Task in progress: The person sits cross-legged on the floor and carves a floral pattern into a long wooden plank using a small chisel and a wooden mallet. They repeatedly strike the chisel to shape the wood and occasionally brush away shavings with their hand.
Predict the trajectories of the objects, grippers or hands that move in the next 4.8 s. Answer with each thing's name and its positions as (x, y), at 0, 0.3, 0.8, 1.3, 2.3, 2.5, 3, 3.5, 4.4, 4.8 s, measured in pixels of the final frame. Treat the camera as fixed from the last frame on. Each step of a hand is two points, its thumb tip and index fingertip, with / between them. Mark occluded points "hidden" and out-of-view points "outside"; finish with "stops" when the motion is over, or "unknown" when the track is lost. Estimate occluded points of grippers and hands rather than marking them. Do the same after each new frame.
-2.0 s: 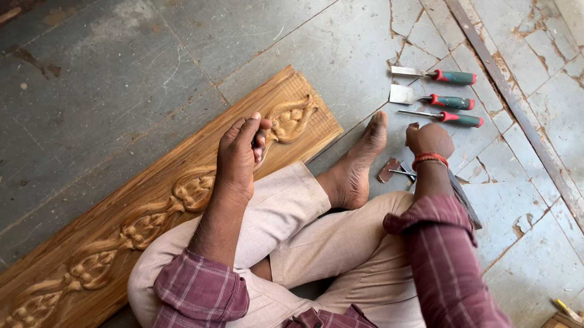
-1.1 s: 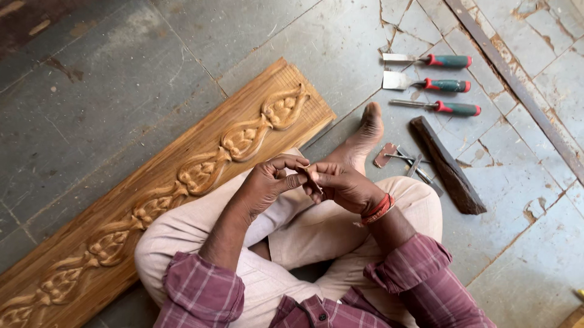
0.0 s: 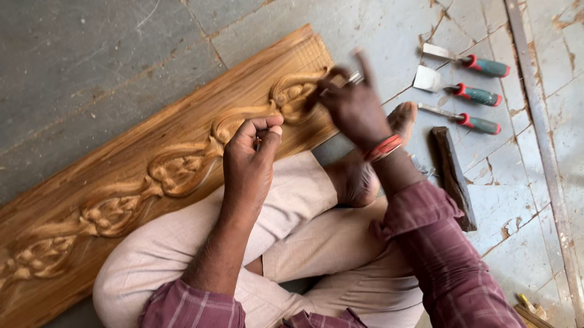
small folded brown sandpaper piece: (311, 100) (307, 103) (317, 94) (333, 76) (364, 99) (392, 136) (422, 161) (370, 137) (323, 118) (319, 118)
left hand: (279, 129)/(281, 122) (277, 128)/(281, 122) (282, 126)/(285, 120) (281, 125)/(282, 117) (332, 220)/(324, 203) (324, 255)/(323, 236) (306, 284)/(300, 281) (315, 300)/(313, 299) (225, 60)/(232, 53) (233, 64)/(235, 52)
right hand: (318, 104)/(307, 109) (315, 105)/(306, 105) (321, 99)/(312, 101) (338, 81)/(327, 84) (371, 98)/(367, 95) (395, 145)/(395, 134) (433, 167)/(427, 156) (375, 140)/(376, 137) (327, 121)/(332, 111) (314, 118)/(315, 112)

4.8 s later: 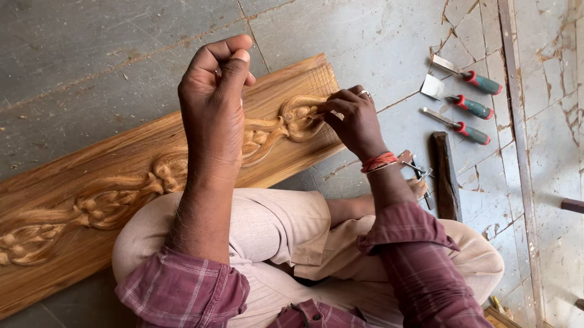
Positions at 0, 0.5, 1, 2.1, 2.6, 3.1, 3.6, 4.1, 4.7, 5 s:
small folded brown sandpaper piece: (318, 114) (303, 121) (308, 119) (299, 110) (309, 106) (308, 106) (289, 122) (300, 119) (300, 131) (292, 131)
left hand: (243, 54)/(245, 40) (245, 64)/(248, 54) (248, 65)/(252, 54) (257, 67)/(262, 58) (264, 68)/(269, 59) (267, 69)/(274, 60) stops
right hand: (314, 114)/(315, 108) (311, 121)/(309, 117) (307, 116)/(306, 113) (309, 104)/(305, 108) (316, 103)/(312, 107) (306, 107)/(302, 106) (304, 118)/(304, 121) (296, 125)/(292, 128) (304, 124)/(302, 125) (299, 131)/(295, 131)

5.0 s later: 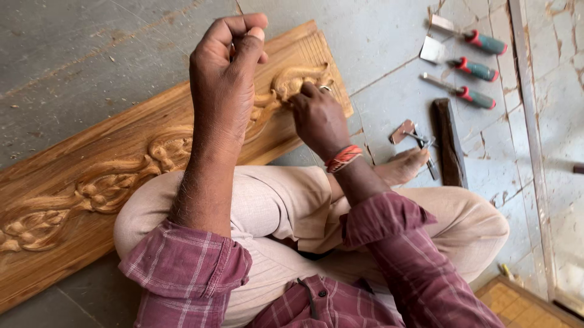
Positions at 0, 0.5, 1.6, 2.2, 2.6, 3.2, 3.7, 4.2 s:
small folded brown sandpaper piece: (289, 104) (296, 109) (308, 93) (329, 73) (323, 72) (331, 70) (304, 84) (298, 80)
left hand: (262, 31)/(267, 25) (260, 30)/(265, 23) (264, 39)/(268, 33) (266, 37)/(271, 29) (266, 35)/(272, 28) (264, 36)/(269, 30) (270, 38)/(275, 34) (274, 39)/(278, 32)
right hand: (296, 104)/(293, 104) (295, 110)/(293, 110) (308, 96)/(302, 100) (319, 80)/(313, 84) (321, 72)/(316, 77) (327, 67)/(323, 74) (307, 74)/(309, 77) (306, 71)/(307, 70)

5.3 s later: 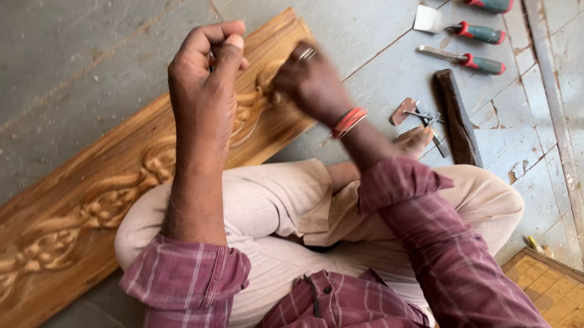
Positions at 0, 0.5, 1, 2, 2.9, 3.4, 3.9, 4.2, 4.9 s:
small folded brown sandpaper piece: (275, 94) (298, 82) (307, 69) (302, 66) (295, 90) (304, 77) (293, 96) (290, 104) (308, 62)
left hand: (238, 36)/(245, 27) (235, 37)/(240, 29) (235, 37)/(240, 30) (237, 34)/(243, 28) (239, 39)/(246, 31) (245, 52)/(248, 43) (243, 49)/(248, 41) (245, 47)/(248, 38) (243, 51)/(249, 43)
right hand: (279, 80)/(276, 83) (296, 84)/(303, 81) (305, 70)/(308, 75) (296, 66)/(301, 68) (294, 99)/(294, 92) (306, 90)/(299, 77) (304, 93)/(295, 82) (302, 94)/(295, 84) (313, 72)/(306, 64)

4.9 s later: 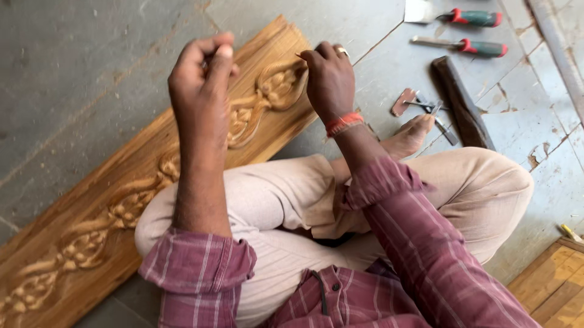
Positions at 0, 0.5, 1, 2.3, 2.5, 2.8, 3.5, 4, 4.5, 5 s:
small folded brown sandpaper piece: (300, 56) (271, 68) (253, 75) (253, 90) (247, 98) (244, 98) (237, 98) (238, 106) (228, 110) (271, 112)
left hand: (224, 52)/(230, 43) (219, 45)/(224, 38) (222, 45)/(224, 37) (211, 40)/(218, 39) (200, 39)/(208, 42) (183, 37)/(195, 52) (170, 33)/(184, 57) (177, 42)/(185, 53) (179, 42)/(187, 51) (176, 43)/(183, 64)
right hand: (306, 65)/(298, 59) (283, 70)/(277, 66) (267, 75)/(259, 72) (263, 95)/(250, 93) (257, 109)/(246, 104) (229, 123)/(222, 113) (248, 103)/(243, 91) (240, 113)/(232, 100) (234, 112)/(231, 103) (267, 123)/(266, 119)

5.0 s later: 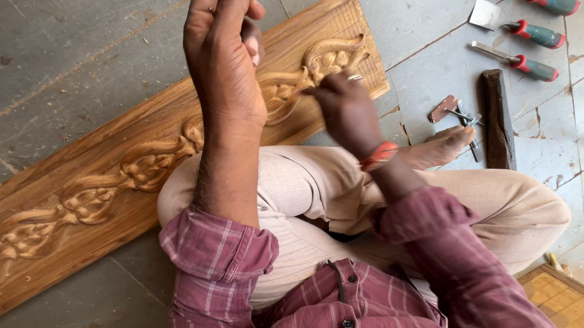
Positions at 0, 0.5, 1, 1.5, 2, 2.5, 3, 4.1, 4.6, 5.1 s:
small folded brown sandpaper piece: (308, 91) (269, 115) (350, 56) (342, 71) (352, 49) (368, 43) (358, 46) (351, 43) (343, 53) (347, 49)
left hand: outside/(246, 18) outside/(247, 3) outside outside/(265, 4) outside outside outside (271, 1)/(275, 13) outside/(281, 15) outside/(277, 23)
right hand: (301, 102)/(300, 98) (289, 104)/(279, 99) (361, 55)/(348, 55) (348, 67)/(337, 74) (369, 48)/(358, 50) (372, 47)/(362, 54) (372, 41)/(363, 44) (355, 41)/(351, 48) (359, 49)/(355, 53) (349, 52)/(345, 56)

